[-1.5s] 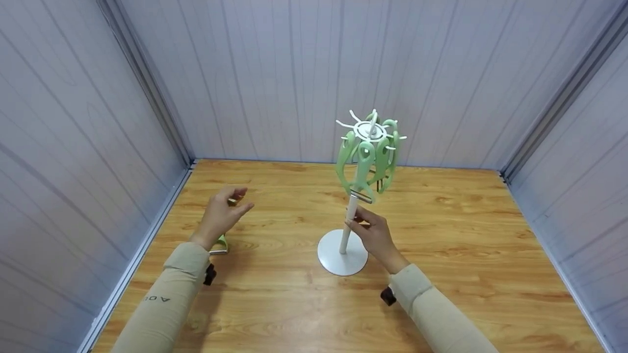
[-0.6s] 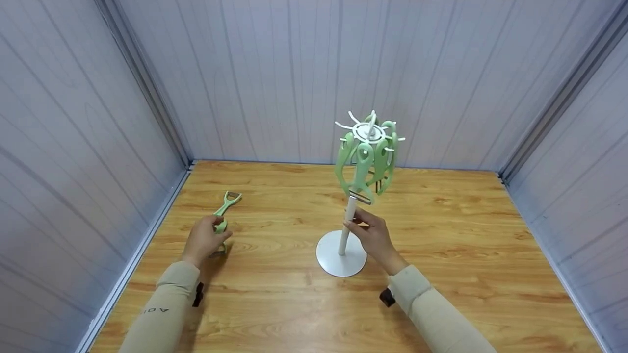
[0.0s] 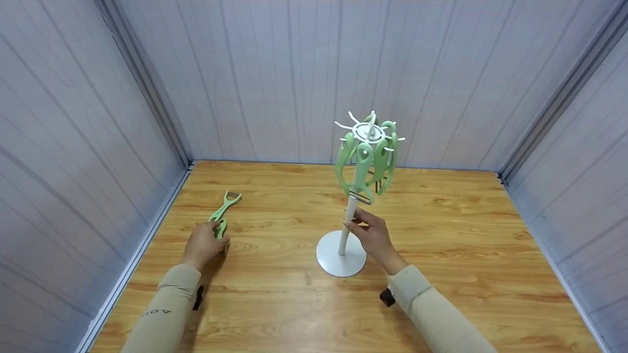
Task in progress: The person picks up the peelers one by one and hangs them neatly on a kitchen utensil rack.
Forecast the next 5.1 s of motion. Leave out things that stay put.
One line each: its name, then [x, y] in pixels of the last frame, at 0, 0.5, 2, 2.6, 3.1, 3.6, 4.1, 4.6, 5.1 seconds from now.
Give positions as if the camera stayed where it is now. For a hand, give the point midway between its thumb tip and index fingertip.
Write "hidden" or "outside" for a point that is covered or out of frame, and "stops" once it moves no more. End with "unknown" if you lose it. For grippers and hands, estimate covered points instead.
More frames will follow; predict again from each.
green peeler: [221, 233] [225, 235] [254, 214] [271, 196] [279, 183] [290, 170] [298, 157] [307, 145] [324, 138]
left hand: [221, 230] [224, 232] [252, 212] [270, 196] [278, 184] [288, 171] [296, 156] [306, 145] [321, 140]

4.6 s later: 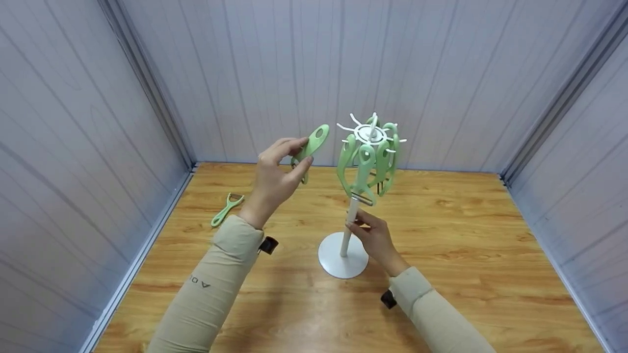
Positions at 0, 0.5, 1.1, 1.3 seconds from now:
green peeler: [309, 147] [326, 140] [341, 148] [341, 150]
left hand: [308, 147] [323, 141] [337, 147] [337, 149]

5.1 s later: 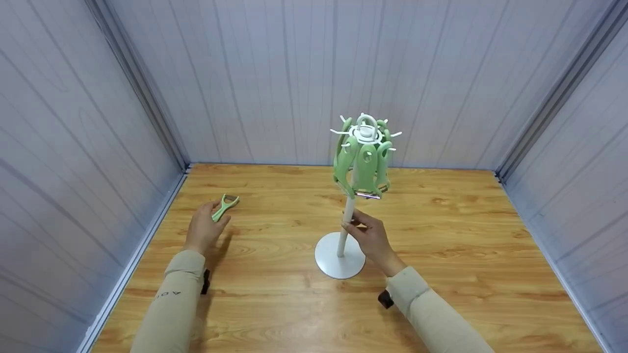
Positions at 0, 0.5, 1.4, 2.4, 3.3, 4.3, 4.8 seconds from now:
green peeler: [223, 209] [222, 209] [222, 209] [233, 219] [246, 223] [265, 206] [278, 199]
left hand: [220, 207] [214, 215] [215, 230] [224, 230] [241, 223] [268, 201] [281, 189]

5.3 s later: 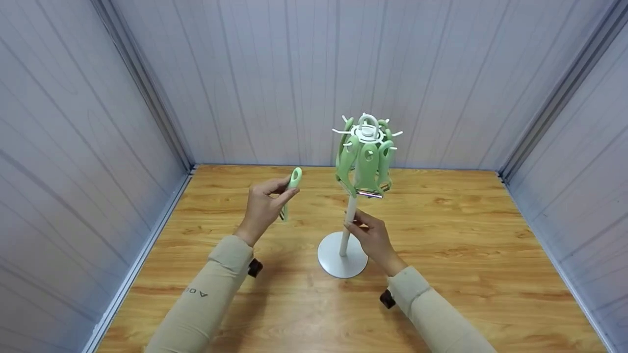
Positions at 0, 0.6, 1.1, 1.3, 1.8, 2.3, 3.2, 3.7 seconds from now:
green peeler: [289, 191] [294, 174] [300, 158] [306, 153] [319, 151] [333, 149] [337, 159] [337, 159]
left hand: [293, 182] [297, 165] [303, 149] [308, 144] [322, 142] [333, 144] [314, 179] [308, 198]

